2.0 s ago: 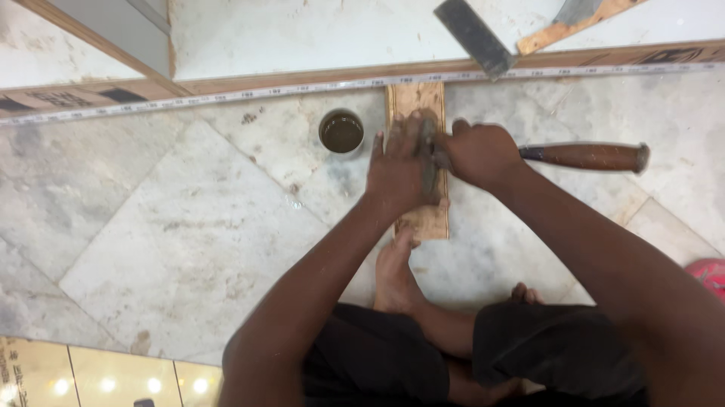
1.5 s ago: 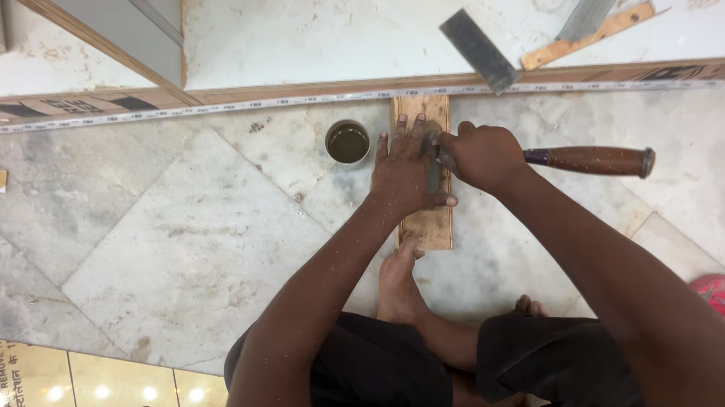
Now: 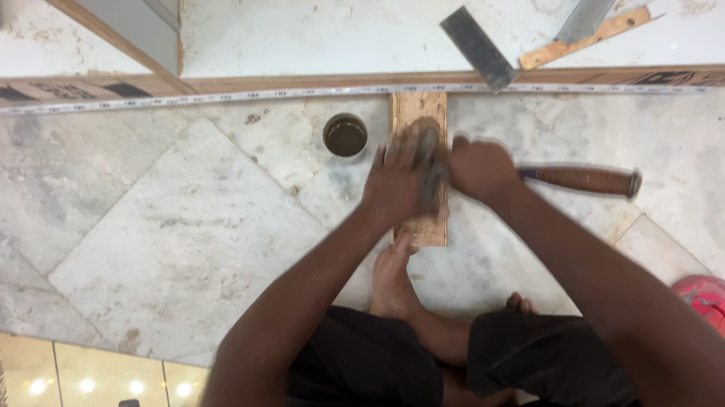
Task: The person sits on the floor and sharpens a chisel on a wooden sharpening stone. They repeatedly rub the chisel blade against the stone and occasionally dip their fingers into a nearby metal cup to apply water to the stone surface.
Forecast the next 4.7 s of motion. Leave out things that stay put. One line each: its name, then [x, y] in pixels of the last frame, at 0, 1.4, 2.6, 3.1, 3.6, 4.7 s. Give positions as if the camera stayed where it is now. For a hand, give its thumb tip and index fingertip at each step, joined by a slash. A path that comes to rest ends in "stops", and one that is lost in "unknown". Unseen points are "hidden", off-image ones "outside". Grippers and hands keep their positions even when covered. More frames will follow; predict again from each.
wide chisel with brown wooden handle: [526, 173] [531, 193] [502, 274] [519, 302] [541, 316] [557, 305]
left hand: [442, 219]/[431, 154] [441, 235]/[427, 168] [503, 228]/[489, 220] [501, 228]/[490, 217] [516, 250]/[501, 241] unknown
right hand: [441, 175]/[439, 162] [442, 192]/[440, 177] [582, 212]/[489, 203] [580, 280]/[507, 253] [600, 307]/[526, 278] [617, 291]/[531, 264]

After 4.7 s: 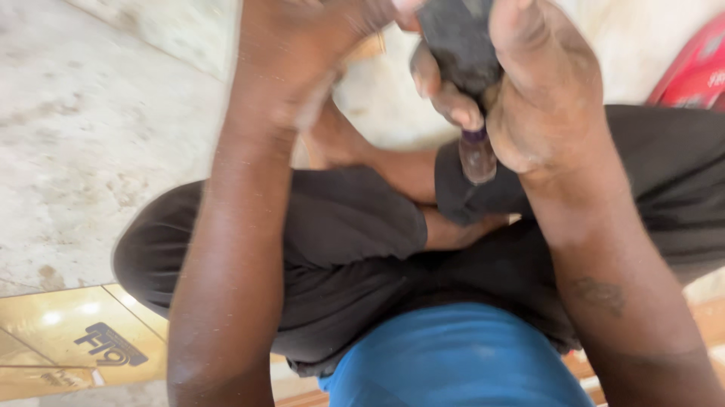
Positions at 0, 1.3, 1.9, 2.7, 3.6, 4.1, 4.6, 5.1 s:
wide chisel with brown wooden handle: [471, 85] outside outside outside [457, 21] [453, 13] outside outside
right hand: [544, 16]/[438, 44] outside outside outside [392, 13]/outside [390, 6]/outside [379, 10]/outside [372, 2]/outside

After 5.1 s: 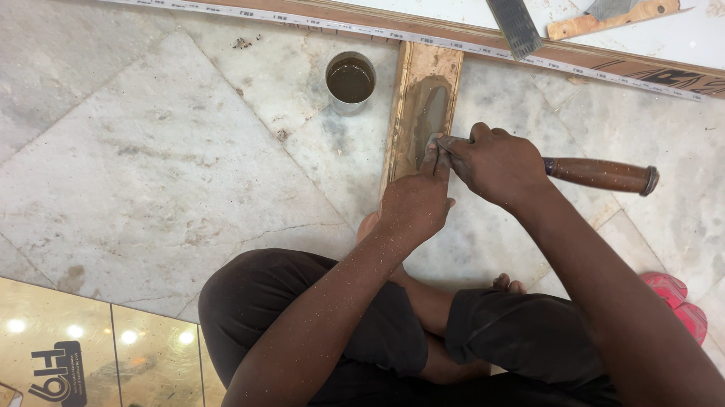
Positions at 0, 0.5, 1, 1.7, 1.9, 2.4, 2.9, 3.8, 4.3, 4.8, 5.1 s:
wide chisel with brown wooden handle: [537, 165] [539, 147] [540, 138] [534, 174] [534, 157] [532, 187] [528, 197] [535, 197] [534, 187] [534, 167] [534, 194]
left hand: [448, 204]/[438, 152] [456, 189]/[445, 127] [443, 188]/[445, 126] [431, 215]/[438, 149] [439, 201]/[442, 134] [435, 216]/[442, 149] [433, 224]/[442, 156] [438, 233]/[445, 158] [445, 221]/[447, 150] [450, 210]/[446, 137] [446, 222]/[446, 144]
right hand: [453, 162]/[446, 147] [459, 138]/[450, 120] [460, 140]/[454, 125] [456, 163]/[448, 147] [456, 142]/[451, 126] [456, 165]/[446, 147] [455, 172]/[448, 149] [459, 172]/[451, 152] [463, 166]/[455, 143] [464, 143]/[461, 126] [465, 158]/[459, 136]

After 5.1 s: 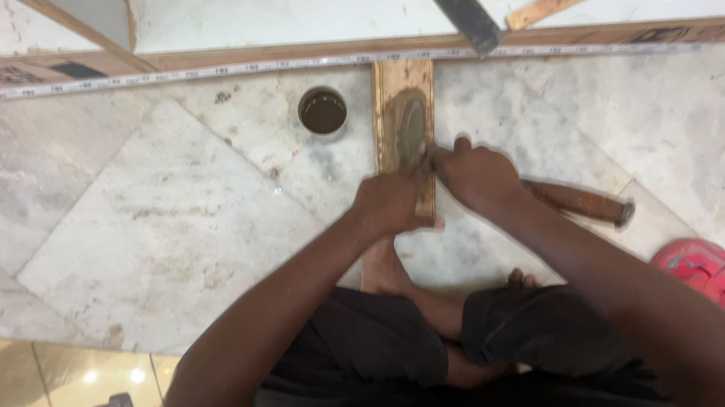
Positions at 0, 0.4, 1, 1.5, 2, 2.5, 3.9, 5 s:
wide chisel with brown wooden handle: [522, 188] [525, 190] [522, 155] [524, 145] [526, 140] [527, 163] [523, 180] [521, 140]
left hand: [436, 229]/[425, 153] [437, 233]/[428, 158] [441, 216]/[429, 146] [440, 205]/[431, 140] [437, 207]/[431, 146] [435, 215]/[429, 151] [433, 232]/[427, 165] [439, 203]/[427, 138]
right hand: [445, 163]/[437, 143] [441, 177]/[434, 158] [445, 152]/[442, 140] [446, 147]/[442, 140] [443, 149]/[438, 138] [446, 163]/[439, 156] [443, 178]/[443, 171] [439, 148]/[435, 135]

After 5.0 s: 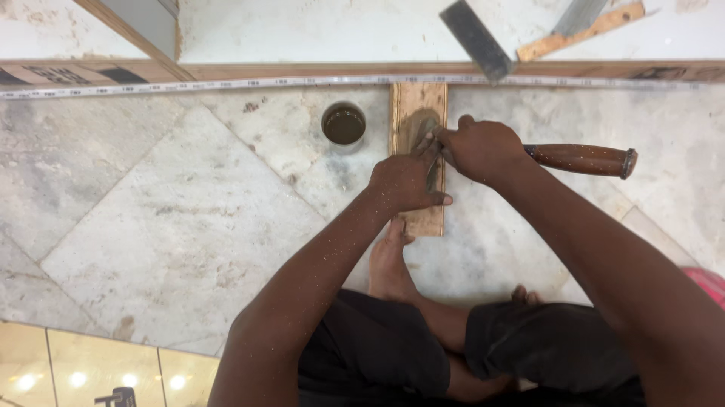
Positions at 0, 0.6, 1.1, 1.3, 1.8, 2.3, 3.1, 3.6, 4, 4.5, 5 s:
wide chisel with brown wooden handle: [527, 153] [527, 197] [527, 196] [525, 158] [531, 149] [516, 240] [501, 229] [507, 224] stops
left hand: [443, 211]/[434, 147] [437, 241]/[430, 173] [433, 244]/[429, 169] [438, 215]/[431, 145] [448, 188]/[443, 128] [485, 208]/[481, 194] [482, 195]/[480, 187] [493, 209]/[492, 162] [492, 208]/[489, 159] [496, 207]/[469, 139] [511, 221]/[487, 150]
right hand: [445, 157]/[442, 144] [444, 187]/[441, 172] [446, 185]/[448, 177] [444, 156]/[446, 149] [452, 143]/[444, 123] [544, 185]/[491, 193] [537, 180]/[480, 202] [547, 179]/[485, 194] [545, 181]/[488, 202] [546, 181]/[489, 200] [539, 184]/[483, 180]

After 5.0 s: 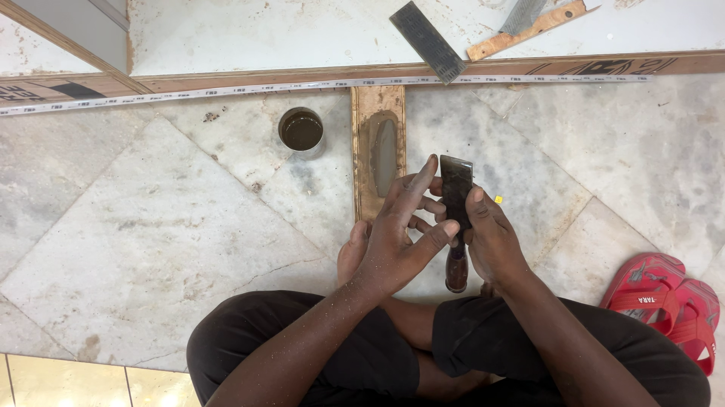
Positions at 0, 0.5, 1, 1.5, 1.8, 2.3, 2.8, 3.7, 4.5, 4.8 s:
wide chisel with brown wooden handle: [457, 224] [455, 224] [457, 225] [459, 228] [460, 228] [462, 230] [463, 232] [463, 235] [469, 236] [470, 235]
left hand: [456, 227]/[431, 159] [455, 227]/[430, 159] [456, 229]/[429, 162] [457, 234]/[433, 164] [459, 236]/[435, 167] [455, 231]/[443, 163] [369, 178]/[363, 147] [355, 184]/[351, 162] [347, 185]/[347, 176] [338, 188]/[346, 180]
right hand: [482, 190]/[436, 187] [467, 195]/[435, 192] [456, 199]/[437, 196] [456, 198]/[438, 196] [456, 197]/[438, 195] [470, 190]/[438, 203] [491, 188]/[441, 206] stops

